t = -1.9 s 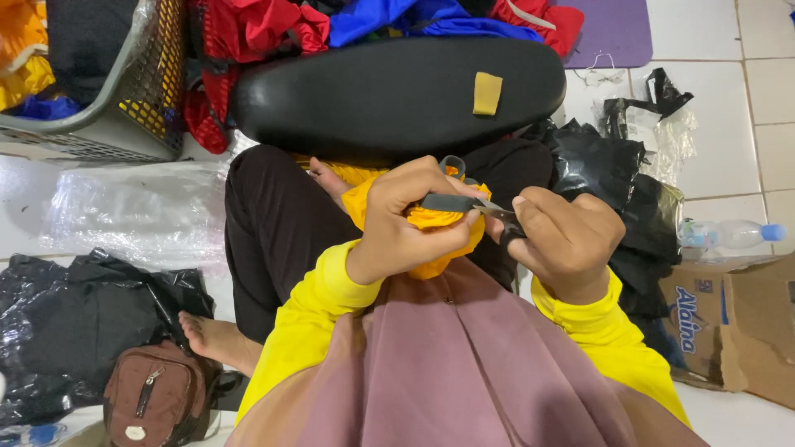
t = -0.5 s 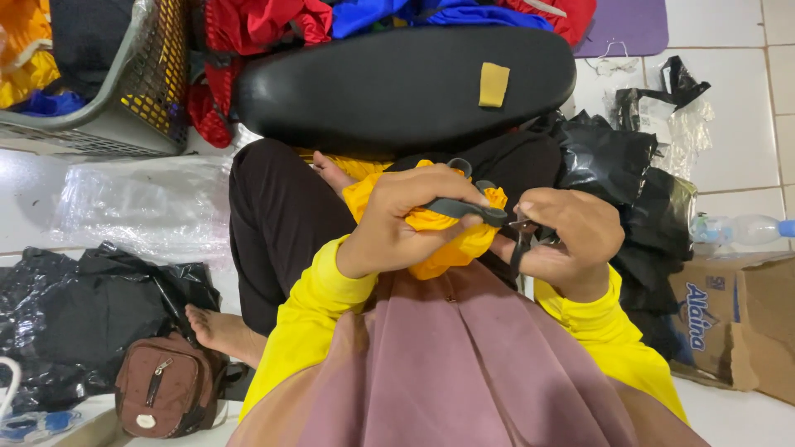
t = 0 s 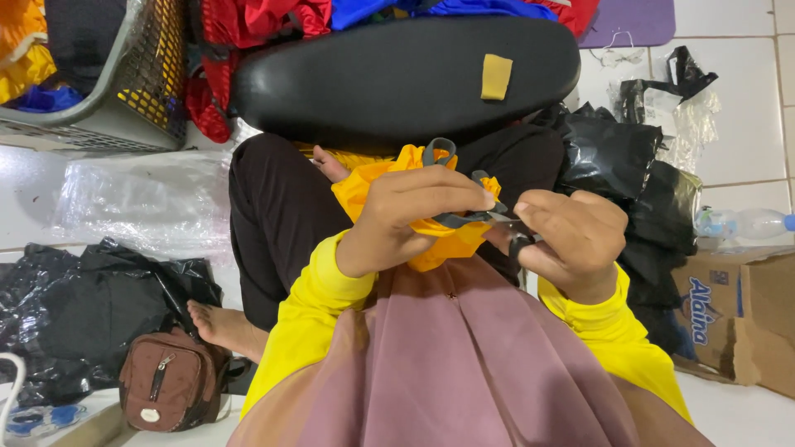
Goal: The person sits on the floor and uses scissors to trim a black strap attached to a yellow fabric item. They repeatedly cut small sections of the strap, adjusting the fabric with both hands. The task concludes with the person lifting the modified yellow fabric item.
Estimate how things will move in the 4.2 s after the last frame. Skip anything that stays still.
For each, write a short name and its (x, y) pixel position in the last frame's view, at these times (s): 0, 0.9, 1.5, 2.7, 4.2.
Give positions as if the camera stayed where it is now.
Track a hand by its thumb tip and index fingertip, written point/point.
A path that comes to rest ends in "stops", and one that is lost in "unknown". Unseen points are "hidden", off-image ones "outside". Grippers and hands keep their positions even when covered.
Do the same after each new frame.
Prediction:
yellow fabric item with black strap: (422, 221) (420, 219) (419, 219) (419, 219) (390, 178)
black-handled scissors: (514, 227) (515, 226) (513, 232) (563, 227) (547, 215)
left hand: (472, 213)/(492, 205) (475, 216)/(490, 201) (477, 222)/(492, 207) (433, 204)/(483, 204) (449, 171)/(433, 216)
right hand: (507, 218)/(517, 211) (517, 220)/(516, 211) (487, 236)/(519, 221) (500, 223)/(567, 199) (491, 204)/(503, 192)

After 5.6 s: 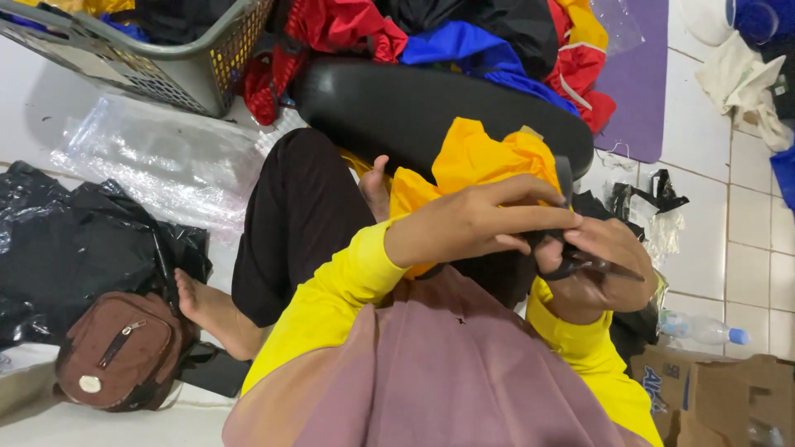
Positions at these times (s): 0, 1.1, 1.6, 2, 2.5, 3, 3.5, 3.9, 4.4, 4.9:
yellow fabric item with black strap: (484, 168) (524, 178) (529, 189) (511, 179) (532, 200) (533, 196) (515, 174) (514, 173) (519, 175) (506, 170)
black-handled scissors: (576, 261) (592, 268) (584, 266) (580, 263) (600, 244) (598, 268) (534, 261) (532, 258) (535, 250) (533, 250)
left hand: (539, 250)/(573, 217) (525, 217)/(529, 207) (536, 220)/(550, 207) (539, 236)/(540, 221) (536, 229)/(548, 214) (529, 219)/(529, 191) (527, 203)/(526, 182) (531, 202)/(529, 178) (539, 218)/(540, 192) (539, 215)/(538, 191)
right hand: (554, 234)/(576, 232) (540, 249)/(581, 237) (536, 244)/(573, 241) (527, 245)/(565, 237) (545, 236)/(570, 233) (542, 258)/(571, 252) (491, 257)/(528, 243) (488, 251)/(529, 245) (492, 242)/(532, 238) (505, 234)/(537, 237)

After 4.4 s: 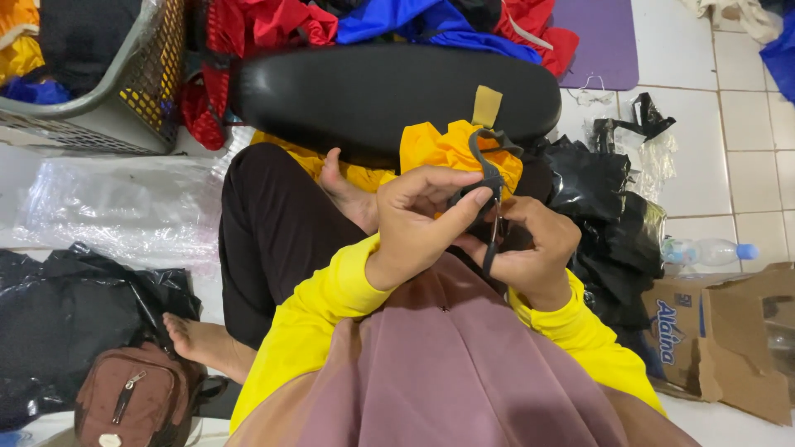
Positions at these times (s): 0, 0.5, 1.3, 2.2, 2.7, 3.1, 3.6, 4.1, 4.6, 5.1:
yellow fabric item with black strap: (457, 155) (442, 153) (452, 154) (442, 159) (443, 160) (448, 157) (475, 167) (474, 167) (467, 163) (484, 165)
black-handled scissors: (496, 227) (497, 226) (502, 234) (501, 227) (504, 225) (507, 225) (568, 230) (572, 242) (523, 254) (530, 247)
left hand: (488, 196)/(483, 168) (486, 193)/(480, 168) (489, 195)/(484, 172) (496, 200)/(493, 176) (502, 203)/(500, 179) (499, 202)/(499, 178) (502, 206)/(506, 184) (496, 203)/(503, 179) (503, 202)/(512, 186) (502, 203)/(516, 199)
right hand: (450, 229)/(491, 216) (466, 215)/(498, 211) (454, 246)/(496, 221) (461, 220)/(504, 217) (474, 213)/(507, 219) (474, 212)/(506, 219) (500, 214)/(540, 210) (506, 255)/(542, 224) (540, 311)/(492, 275) (573, 285)/(499, 274)

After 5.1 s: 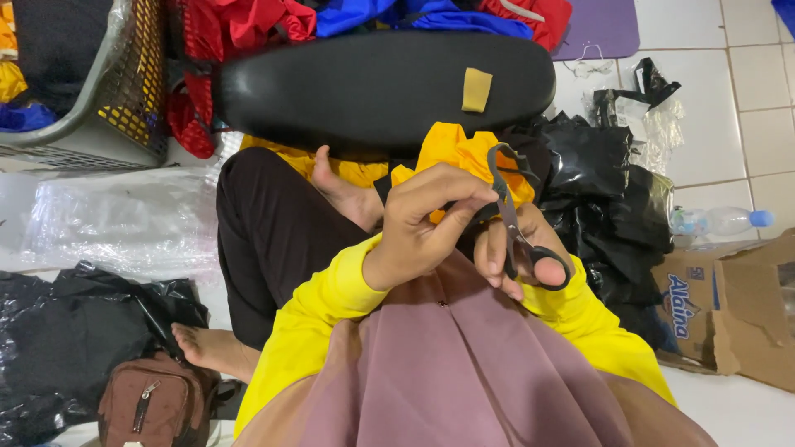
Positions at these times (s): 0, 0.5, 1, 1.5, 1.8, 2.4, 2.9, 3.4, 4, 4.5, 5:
black-handled scissors: (518, 238) (529, 231) (572, 231) (608, 205) (549, 238) (560, 216) (621, 228) (577, 216) (628, 217) (510, 235) (502, 229)
left hand: (483, 197)/(497, 192) (487, 204)/(505, 213) (493, 215)/(502, 188) (493, 217)/(492, 201) (480, 203)/(486, 183) (492, 215)/(497, 191) (489, 210)/(494, 192) (490, 210)/(495, 194) (488, 210)/(486, 188) (478, 208)/(475, 182) (487, 210)/(486, 187)
right hand: (564, 277)/(490, 268) (558, 270)/(505, 261) (508, 253)/(547, 203) (579, 174)/(590, 182) (489, 270)/(511, 222) (506, 191)/(529, 193) (572, 199)/(599, 194) (538, 189)/(549, 188) (565, 225)/(594, 196) (469, 248)/(498, 227) (465, 226)/(503, 225)

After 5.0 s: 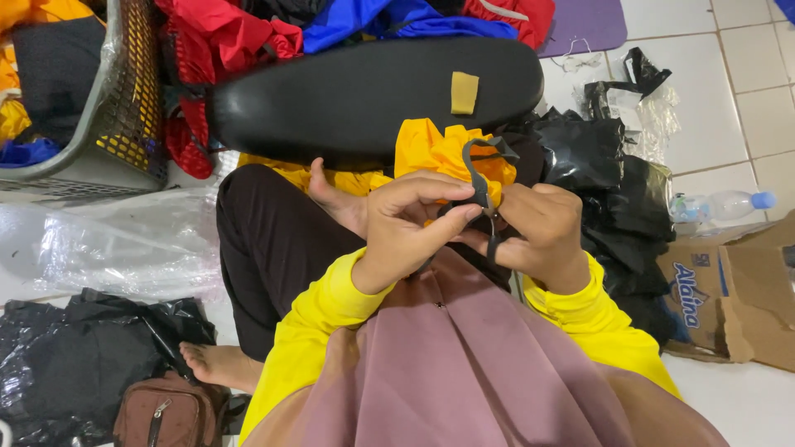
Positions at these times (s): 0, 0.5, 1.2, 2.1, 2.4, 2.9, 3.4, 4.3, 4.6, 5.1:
yellow fabric item with black strap: (450, 159) (443, 154) (437, 157) (418, 162) (431, 160) (440, 159) (467, 189) (433, 160) (440, 165) (444, 157)
black-handled scissors: (493, 227) (491, 221) (538, 238) (498, 202) (497, 199) (527, 212) (517, 215) (501, 208) stops
left hand: (474, 209)/(471, 186) (474, 208)/(468, 184) (463, 212)/(457, 178) (472, 204)/(465, 181) (469, 199)/(464, 178) (461, 198)/(459, 173) (456, 198)/(471, 166) (460, 204)/(467, 165) (457, 199)/(460, 161) (456, 194)/(455, 156)
right hand: (457, 226)/(494, 223) (459, 215)/(493, 219) (472, 257)/(509, 211) (499, 193)/(499, 189) (498, 188)/(501, 184) (481, 207)/(517, 192) (475, 211)/(515, 198) (519, 210)/(501, 190) (509, 191)/(506, 189) (475, 205)/(509, 195)

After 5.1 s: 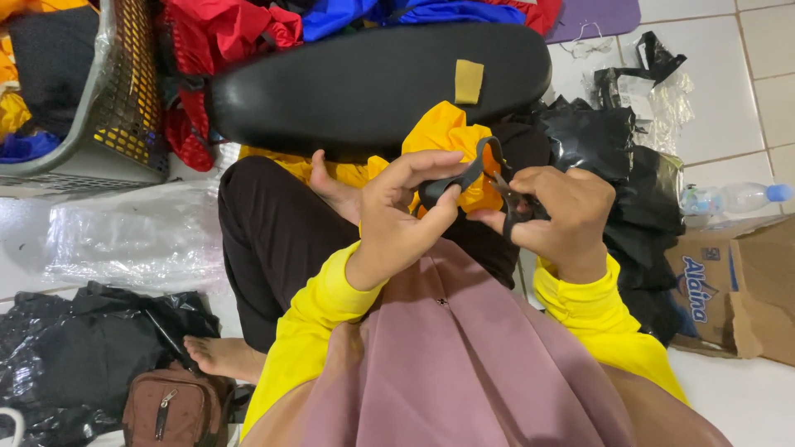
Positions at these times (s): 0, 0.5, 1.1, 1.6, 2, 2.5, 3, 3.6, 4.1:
black-handled scissors: (508, 196) (508, 191) (503, 196) (528, 225) (569, 219) (587, 199) (531, 223) (505, 219) (497, 211)
left hand: (460, 188)/(459, 148) (461, 191)/(464, 155) (466, 198)/(471, 162) (463, 196)/(468, 165) (465, 195)/(470, 161) (476, 202)/(481, 181) (477, 202)/(481, 172) (475, 198)/(473, 167) (470, 196)/(467, 167)
right hand: (479, 198)/(515, 188) (516, 194)/(508, 177) (508, 191)/(506, 183) (470, 230)/(523, 207) (508, 216)/(546, 201) (547, 174)/(563, 182) (486, 189)/(513, 202) (466, 218)/(499, 206) (465, 215)/(492, 203)

